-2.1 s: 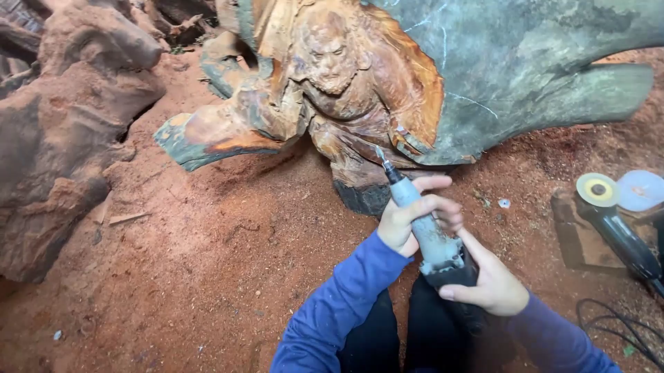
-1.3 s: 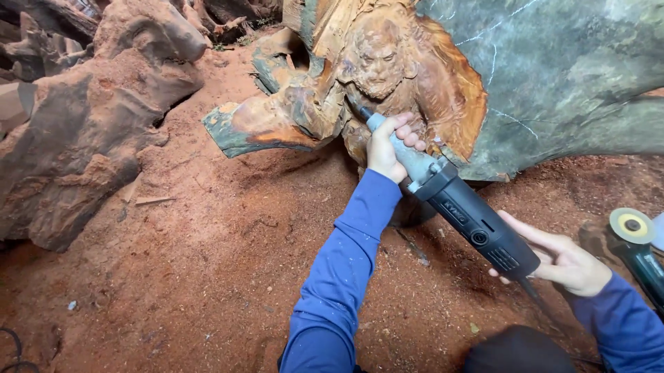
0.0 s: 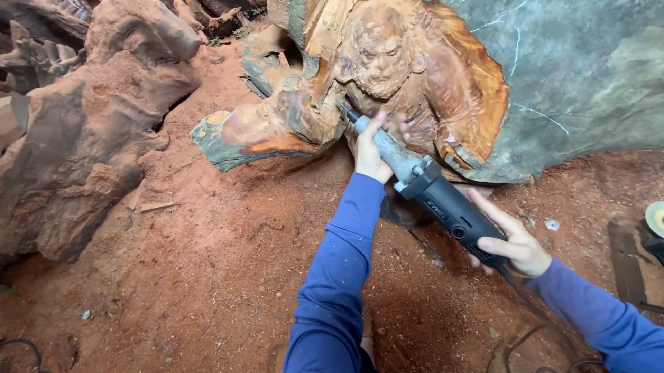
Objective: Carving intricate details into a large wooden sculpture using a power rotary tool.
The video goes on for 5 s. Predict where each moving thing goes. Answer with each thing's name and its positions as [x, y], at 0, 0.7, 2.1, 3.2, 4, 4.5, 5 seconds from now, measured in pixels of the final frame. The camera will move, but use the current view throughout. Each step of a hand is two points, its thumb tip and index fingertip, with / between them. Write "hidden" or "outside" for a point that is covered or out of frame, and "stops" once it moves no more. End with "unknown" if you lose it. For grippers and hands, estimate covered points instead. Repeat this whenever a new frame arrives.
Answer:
black and silver corded rotary tool: [423, 181] [416, 175] [413, 180] [409, 179] stops
right hand: [480, 243]/[473, 187] [455, 236]/[452, 187] [447, 241]/[449, 193] [436, 234]/[434, 197] stops

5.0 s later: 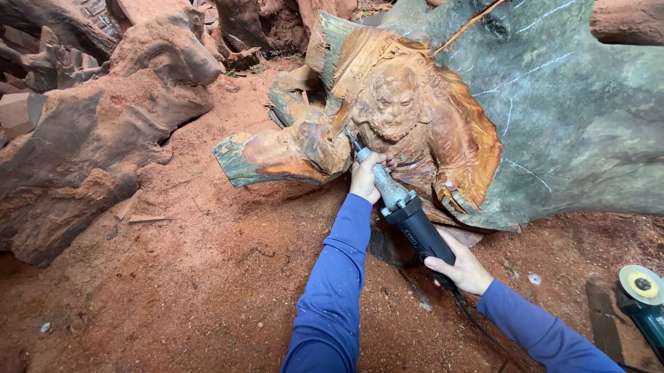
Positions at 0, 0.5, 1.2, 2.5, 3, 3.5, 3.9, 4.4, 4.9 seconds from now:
right hand: [426, 259]/[424, 228] [426, 260]/[426, 229] [426, 259]/[425, 228] [430, 260]/[431, 228] [431, 262]/[433, 231] [445, 271]/[443, 224] [440, 269]/[439, 222] stops

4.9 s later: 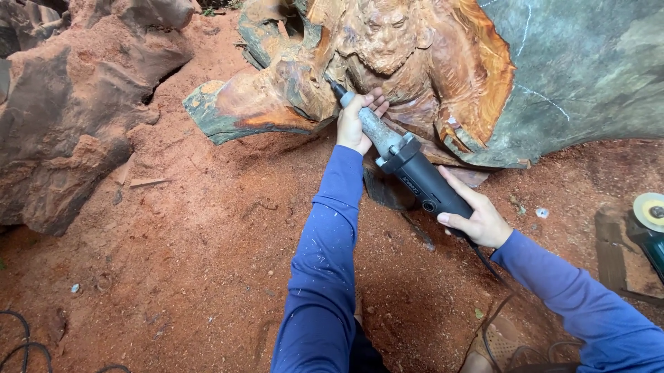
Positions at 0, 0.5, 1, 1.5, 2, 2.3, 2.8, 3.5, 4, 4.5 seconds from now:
black and silver corded rotary tool: [400, 156] [402, 157] [406, 159] [400, 161] [399, 164] [399, 168] [400, 171] [397, 167] [402, 174] [398, 168]
left hand: [371, 98]/[372, 91] [371, 98]/[372, 94] [376, 101]/[375, 96] [373, 96]/[371, 99] [374, 102]/[372, 100] [372, 107]/[371, 104] [376, 110]/[375, 103] [370, 107]/[369, 101] [382, 112]/[378, 107] [379, 102]/[374, 106]
right hand: [439, 219]/[438, 168] [440, 218]/[440, 169] [443, 219]/[441, 169] [439, 222]/[436, 173] [437, 225]/[436, 177] [436, 225]/[435, 179] [434, 227]/[432, 180] [428, 219]/[428, 176] [426, 226]/[423, 188] [421, 218]/[417, 188]

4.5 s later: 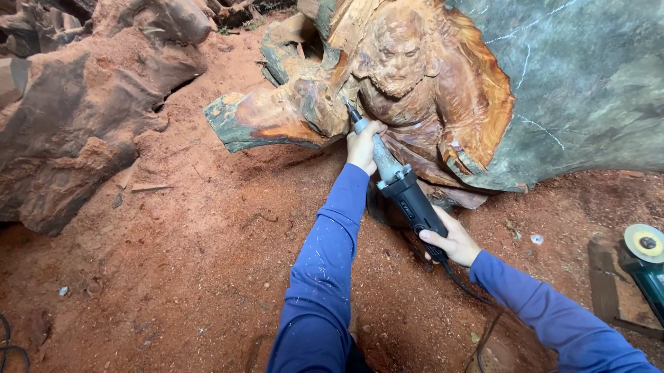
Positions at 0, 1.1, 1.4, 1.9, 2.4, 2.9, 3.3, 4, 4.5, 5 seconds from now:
black and silver corded rotary tool: [400, 184] [403, 188] [401, 189] [404, 188] [405, 188] [406, 191] [406, 192] [419, 197] [406, 190] [407, 189]
left hand: [385, 123]/[379, 126] [386, 130]/[382, 123] [384, 134]/[380, 123] [386, 127]/[380, 127] [383, 132]/[379, 121] [384, 138]/[378, 122] [385, 141]/[379, 124] [400, 137]/[404, 135] [397, 123]/[396, 131] [393, 131]/[402, 125]
right hand: [421, 233]/[418, 204] [423, 236]/[420, 208] [421, 238]/[419, 209] [421, 246]/[433, 193] [425, 249]/[429, 192] [427, 252]/[429, 197] [426, 251]/[428, 197] [441, 259]/[435, 215] [426, 260]/[437, 198] [423, 256]/[437, 194]

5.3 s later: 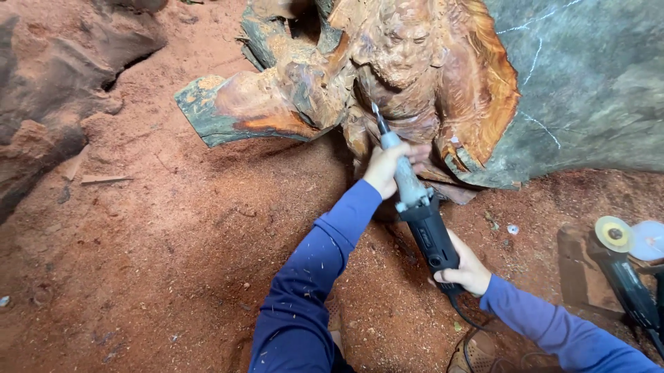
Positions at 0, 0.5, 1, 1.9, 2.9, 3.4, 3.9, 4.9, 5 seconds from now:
black and silver corded rotary tool: [419, 210] [403, 217] [382, 223] [383, 193] [381, 194] [380, 194] [383, 198] stops
left hand: [414, 148]/[406, 146] [408, 162]/[400, 155] [401, 165]/[392, 171] [390, 129]/[387, 134] [382, 135]/[389, 135] [382, 139]/[390, 136] [385, 142]/[390, 142] stops
right hand: [430, 282]/[428, 227] [405, 270]/[401, 250] [379, 265]/[372, 250] [391, 224]/[389, 244] [399, 227]/[370, 241] [396, 228]/[370, 244] [398, 234]/[374, 248] [393, 239]/[379, 250] [394, 239]/[379, 250]

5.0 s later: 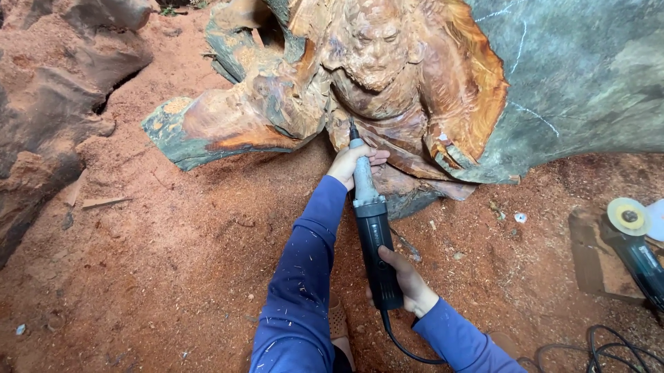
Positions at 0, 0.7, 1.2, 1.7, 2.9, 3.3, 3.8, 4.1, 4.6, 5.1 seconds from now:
black and silver corded rotary tool: [370, 210] [381, 219] [385, 220] [388, 223] [408, 240] [436, 215] [428, 212] [392, 217] [378, 189] [381, 185]
left hand: [369, 153]/[374, 152] [378, 159]/[384, 157] [390, 161]/[386, 161] [394, 163]/[389, 164] [427, 193]/[414, 188] outside [403, 202]/[408, 181] [403, 155]/[411, 149] [381, 132]/[381, 124] [382, 128]/[381, 129]
right hand: [382, 250]/[370, 261] [392, 258]/[376, 264] [395, 260]/[380, 265] [399, 262]/[382, 266] [404, 294]/[386, 271] [429, 272]/[408, 248] [423, 266]/[406, 247] [390, 262]/[387, 249] [381, 234]/[385, 228] [384, 228]/[388, 223]

